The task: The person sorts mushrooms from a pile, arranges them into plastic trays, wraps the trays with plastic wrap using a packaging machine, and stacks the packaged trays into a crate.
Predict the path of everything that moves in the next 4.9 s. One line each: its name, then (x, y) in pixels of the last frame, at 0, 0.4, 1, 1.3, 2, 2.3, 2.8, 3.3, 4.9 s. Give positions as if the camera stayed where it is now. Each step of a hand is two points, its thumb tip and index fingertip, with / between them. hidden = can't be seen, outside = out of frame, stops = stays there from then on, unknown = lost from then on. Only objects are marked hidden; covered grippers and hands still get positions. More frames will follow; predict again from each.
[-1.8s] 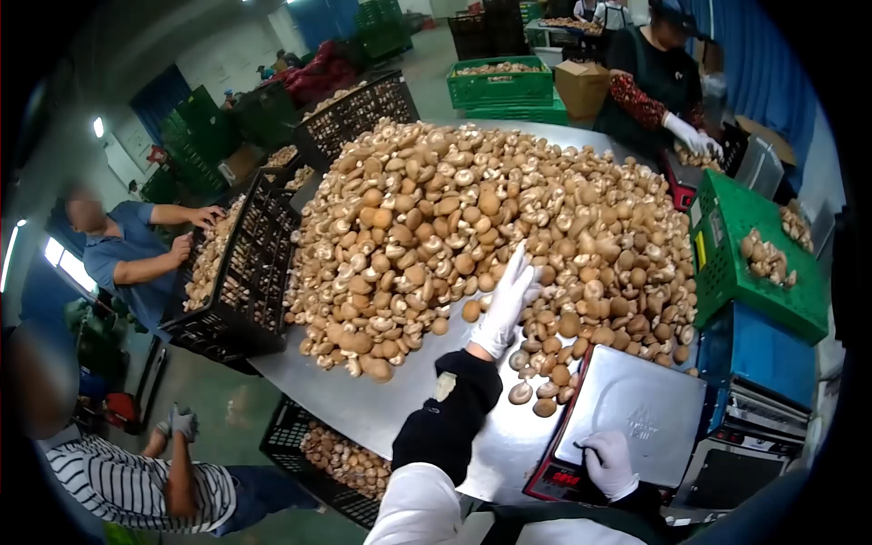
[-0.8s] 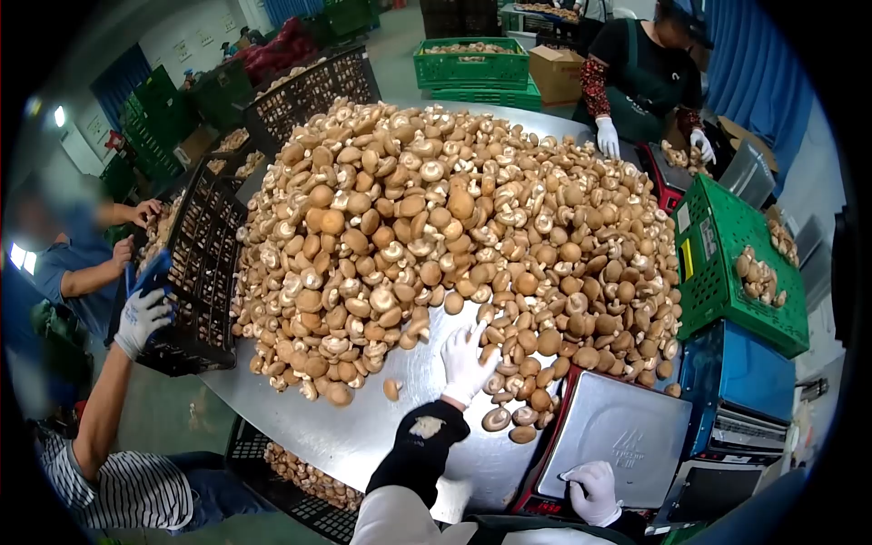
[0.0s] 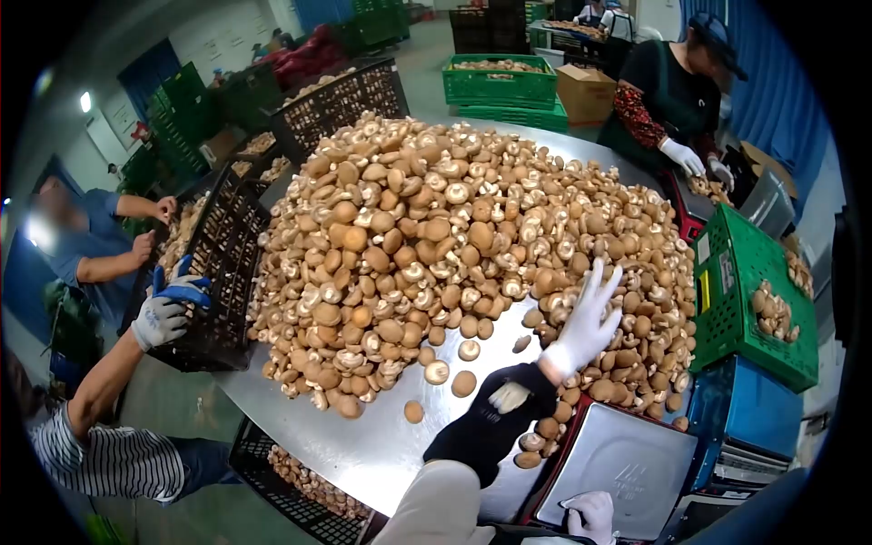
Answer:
left hand: (615, 313)/(612, 268) (439, 445)/(399, 406) (550, 354)/(525, 318) (552, 367)/(545, 326) (495, 462)/(487, 433) (483, 463)/(477, 441) (563, 524)/(553, 506) outside/(552, 543) (734, 438)/(723, 431)
right hand: (575, 511)/(573, 505) (571, 510)/(567, 508) (569, 509)/(564, 507) (568, 510)/(565, 506) outside outside unknown

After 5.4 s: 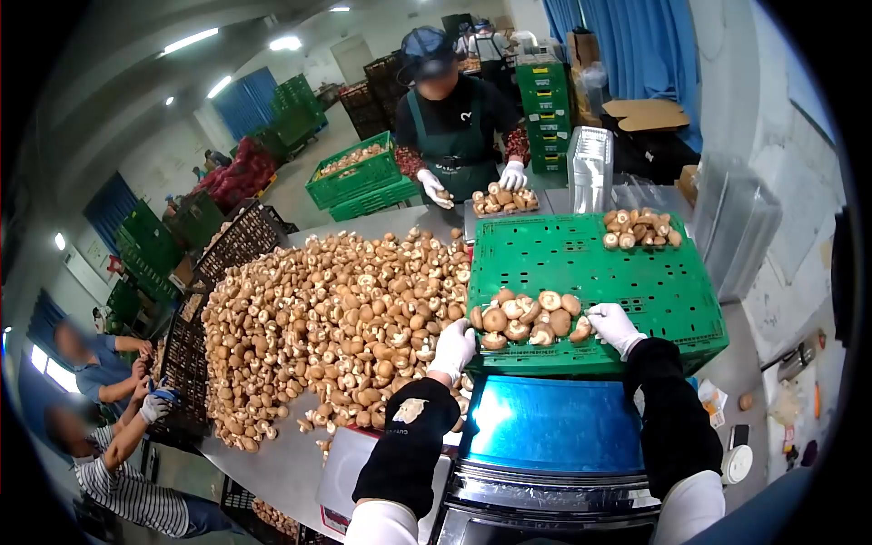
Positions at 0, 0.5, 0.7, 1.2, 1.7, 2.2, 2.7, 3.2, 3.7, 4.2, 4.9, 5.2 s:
clear tray of mushrooms: (530, 319) (588, 422) (591, 439) (593, 441) (593, 441) (593, 441) (590, 441) outside outside outside outside hidden
clear plastic wrap: hidden (575, 485) (575, 485) (575, 480) (572, 502) (598, 391) (592, 422) (563, 541) hidden hidden hidden hidden
left hand: (471, 329)/(467, 322) (523, 427)/(519, 413) (528, 443)/(524, 432) (494, 487)/(523, 482) (503, 519)/(503, 517) (570, 400)/(572, 365) (552, 411)/(549, 405) (508, 521)/(519, 538) outside outside (564, 527)/(572, 540) (544, 512)/(552, 527)
right hand: (589, 316)/(584, 319) (651, 424)/(647, 419) (650, 441)/(647, 433) (662, 488)/(648, 483) (646, 512)/(640, 511) (637, 410)/(640, 382) (658, 403)/(640, 412) (646, 520)/(615, 538) outside outside outside unknown

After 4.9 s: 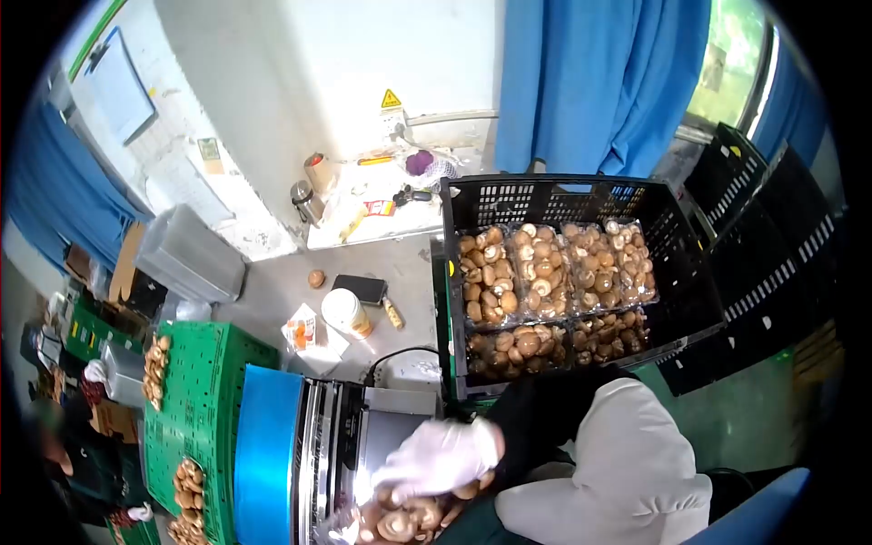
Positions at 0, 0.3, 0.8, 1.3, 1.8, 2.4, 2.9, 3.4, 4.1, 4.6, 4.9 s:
clear tray of mushrooms: (416, 511) (531, 282) (527, 347) hidden hidden hidden hidden hidden hidden hidden hidden
clear tray of mushrooms: (189, 493) (189, 493) (189, 493) (189, 493) (195, 494) (263, 488) (271, 483) stops
left hand: (368, 491)/(381, 484) (371, 496)/(382, 492) (375, 522)/(383, 517) outside (206, 544)/(206, 542) (279, 537)/(278, 536) outside/(289, 538) outside/(318, 543) outside (295, 541)/(293, 542) (296, 540)/(295, 544)
right hand: (409, 492)/(387, 478) (549, 254)/(543, 258) (523, 331)/(520, 322) (261, 356)/(256, 358) (198, 455)/(197, 445) (264, 441)/(258, 435) (293, 431)/(278, 437) (321, 432)/(324, 434) (317, 440)/(308, 436) (308, 449)/(309, 444) (299, 446)/(295, 434)

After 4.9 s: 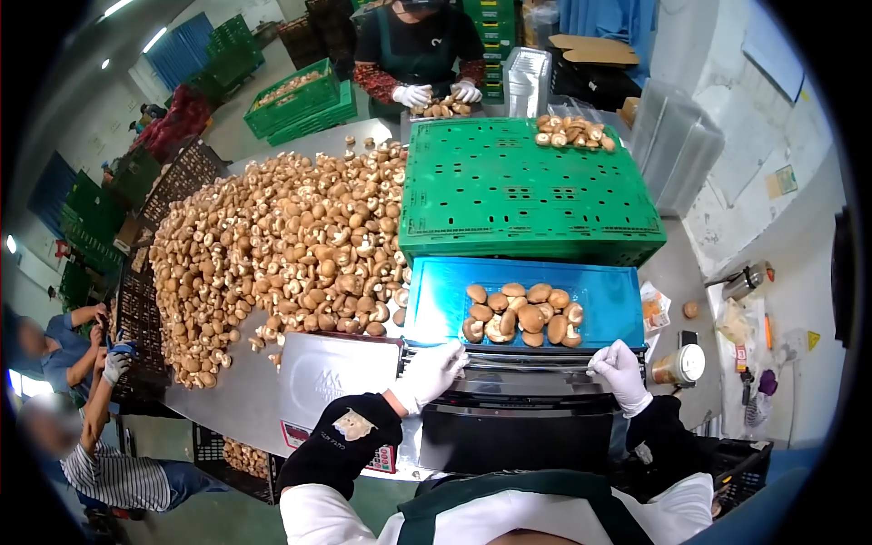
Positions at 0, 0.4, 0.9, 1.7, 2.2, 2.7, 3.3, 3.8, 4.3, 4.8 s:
clear plastic wrap: (527, 364) (519, 367) (516, 363) (502, 365) (502, 370) (512, 428) (502, 438) (546, 302) (525, 291) (525, 309)
left hand: (467, 360)/(458, 357) (467, 358)/(456, 357) (468, 360)/(459, 357) (467, 360)/(458, 359) (462, 375)/(452, 374) (456, 470)/(449, 464) (451, 480)/(441, 482) (482, 311)/(484, 308) (491, 287)/(499, 261) (472, 281)/(476, 276)
right hand: (593, 363)/(608, 361) (568, 385)/(580, 365) (567, 378)/(574, 369) (534, 378)/(543, 368) (543, 375)/(543, 381) (576, 444)/(575, 432) (562, 469)/(558, 475) (616, 350)/(614, 357) (560, 284)/(555, 268) (575, 288)/(568, 291)

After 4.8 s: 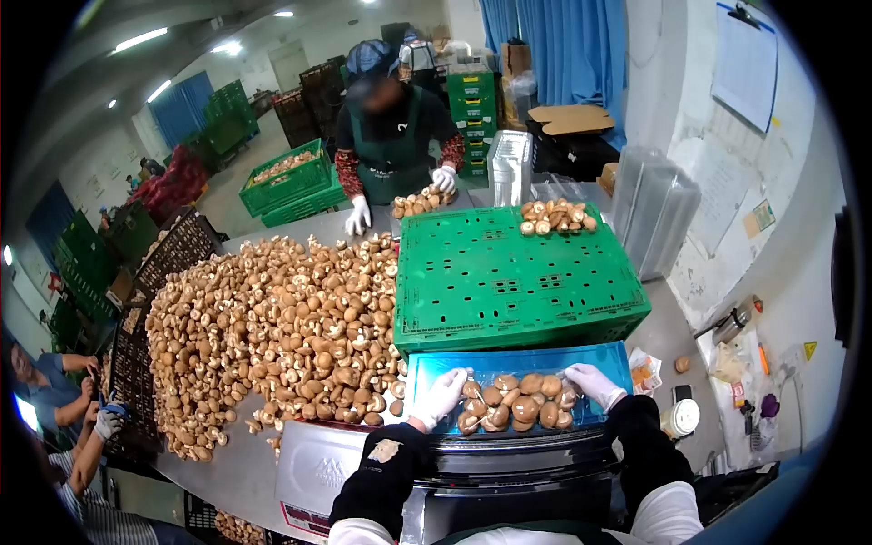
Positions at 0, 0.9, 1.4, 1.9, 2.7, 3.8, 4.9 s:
clear tray of mushrooms: (518, 402) (506, 525) (504, 527) outside outside outside hidden
clear tray of mushrooms: (424, 202) (424, 202) (424, 202) (424, 202) (424, 202) (424, 202) (468, 295)
clear plastic wrap: (518, 395) (505, 517) (502, 523) outside hidden hidden hidden
left hand: (465, 374)/(469, 367) (443, 506)/(457, 509) (437, 533)/(440, 538) outside outside (511, 501)/(516, 512) (406, 308)/(400, 298)
right hand: (565, 370)/(558, 372) (578, 502)/(560, 514) (582, 517)/(574, 529) outside outside unknown

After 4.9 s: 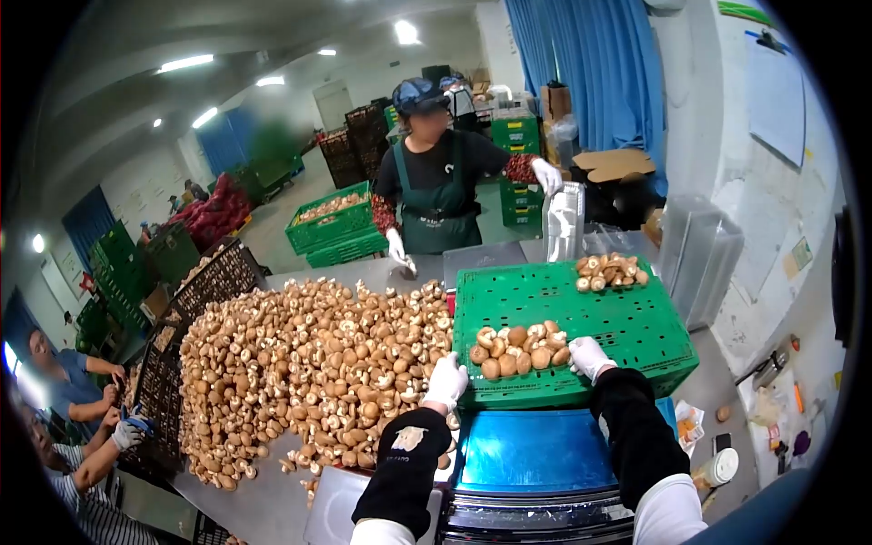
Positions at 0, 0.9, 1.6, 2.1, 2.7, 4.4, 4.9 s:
clear tray of mushrooms: (519, 350) (558, 458) (557, 459) (549, 450) (542, 456) (521, 462) (521, 462)
brown mushroom: (478, 354) (478, 354) (486, 465) outside outside hidden hidden
left hand: (461, 365)/(454, 353) (499, 467)/(495, 444) (489, 478)/(481, 454) outside outside (311, 479)/(309, 473) (301, 466)/(286, 460)
right hand: (570, 345)/(566, 354) (619, 454)/(622, 456) (603, 456)/(607, 439) (499, 473)/(497, 464) (526, 480)/(526, 467) outside outside

